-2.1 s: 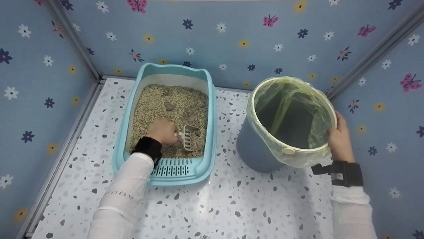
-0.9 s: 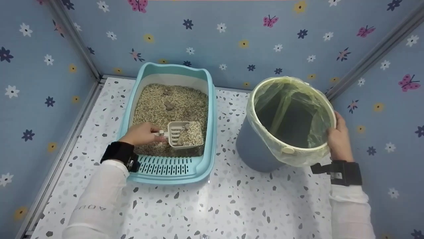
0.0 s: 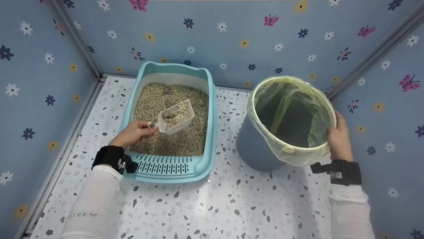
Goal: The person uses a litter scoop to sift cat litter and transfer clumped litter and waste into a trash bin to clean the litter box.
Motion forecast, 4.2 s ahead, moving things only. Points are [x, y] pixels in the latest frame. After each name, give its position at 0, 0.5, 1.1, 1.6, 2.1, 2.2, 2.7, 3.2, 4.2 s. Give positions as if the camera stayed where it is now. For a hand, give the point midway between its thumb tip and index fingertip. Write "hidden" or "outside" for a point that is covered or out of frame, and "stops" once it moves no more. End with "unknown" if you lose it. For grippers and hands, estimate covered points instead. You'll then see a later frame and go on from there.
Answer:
white slotted litter scoop: [174, 118] [172, 119] [169, 122] [172, 120] [177, 131] [176, 132] [173, 125] [169, 120] [173, 113]
left hand: [147, 128] [144, 128] [142, 127] [147, 126] [147, 135] [146, 137] [145, 132] [144, 126] [146, 122]

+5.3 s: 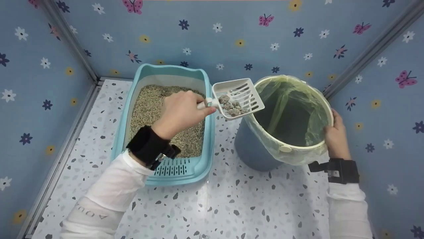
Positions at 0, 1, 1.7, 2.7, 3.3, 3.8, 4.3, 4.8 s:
white slotted litter scoop: [235, 99] [275, 99] [273, 98] [183, 97] [157, 122] [151, 133] [160, 132] [165, 126]
left hand: [206, 108] [242, 100] [233, 102] [164, 112] [143, 137] [138, 147] [145, 141] [152, 127]

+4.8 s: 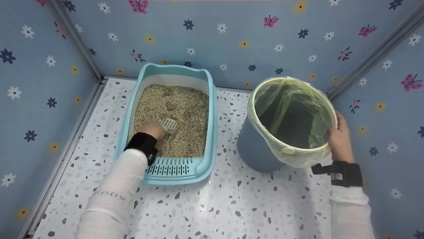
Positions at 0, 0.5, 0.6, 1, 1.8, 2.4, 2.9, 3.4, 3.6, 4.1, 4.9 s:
white slotted litter scoop: [168, 125] [170, 124] [170, 124] [171, 123] [170, 118] [169, 115] [170, 104] [169, 94] [168, 90] stops

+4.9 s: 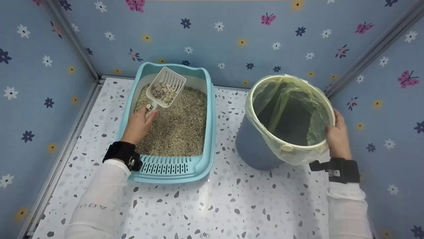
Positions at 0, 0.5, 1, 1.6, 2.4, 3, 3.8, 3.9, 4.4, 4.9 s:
white slotted litter scoop: [165, 88] [165, 91] [170, 102] [170, 105] [166, 109] [167, 103] [178, 101] [181, 100] [206, 86] [252, 86]
left hand: [150, 109] [146, 110] [144, 114] [147, 116] [149, 122] [149, 116] [156, 114] [158, 113] [182, 100] [224, 98]

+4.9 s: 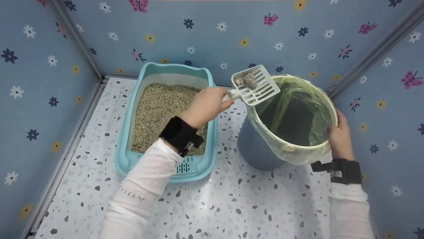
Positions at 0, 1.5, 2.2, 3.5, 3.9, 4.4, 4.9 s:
white slotted litter scoop: [254, 86] [279, 103] [193, 79] [187, 144] [192, 141] [192, 135] [194, 130]
left hand: [226, 98] [242, 110] [180, 104] [173, 148] [180, 138] [180, 130] [181, 124]

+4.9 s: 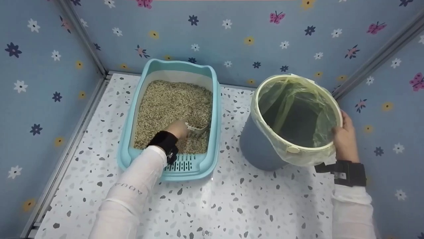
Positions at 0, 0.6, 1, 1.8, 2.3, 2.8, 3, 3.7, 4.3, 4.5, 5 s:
white slotted litter scoop: [197, 128] [197, 125] [198, 124] [196, 114] [194, 108] [191, 98] [189, 96] [185, 85] [177, 82] [173, 84] [170, 95]

